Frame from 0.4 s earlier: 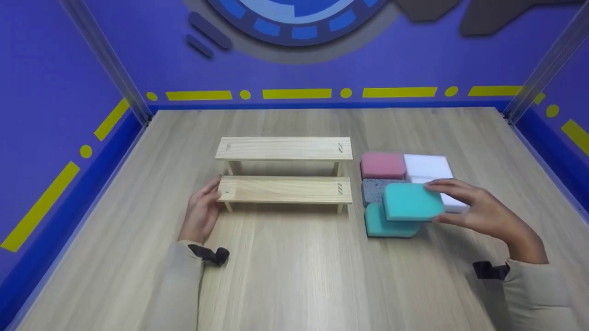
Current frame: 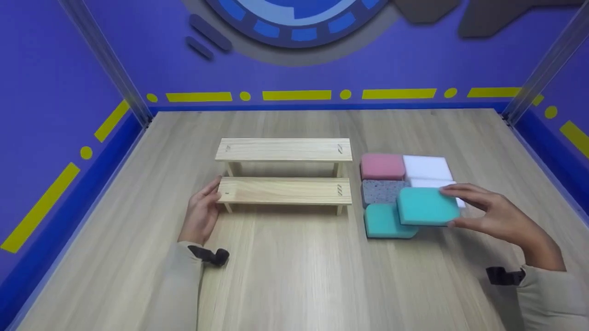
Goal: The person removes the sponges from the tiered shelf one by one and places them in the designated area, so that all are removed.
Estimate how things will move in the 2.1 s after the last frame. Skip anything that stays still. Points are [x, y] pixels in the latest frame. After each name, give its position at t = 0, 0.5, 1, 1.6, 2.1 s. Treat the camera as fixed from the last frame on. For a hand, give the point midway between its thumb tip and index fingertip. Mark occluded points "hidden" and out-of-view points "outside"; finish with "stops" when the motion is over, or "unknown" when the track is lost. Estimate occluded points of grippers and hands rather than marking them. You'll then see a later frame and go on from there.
teal sponge: [428, 206] [442, 212] [450, 220] [447, 223] [445, 223]
right hand: [447, 211] [459, 215] [467, 222] [463, 226] [460, 227]

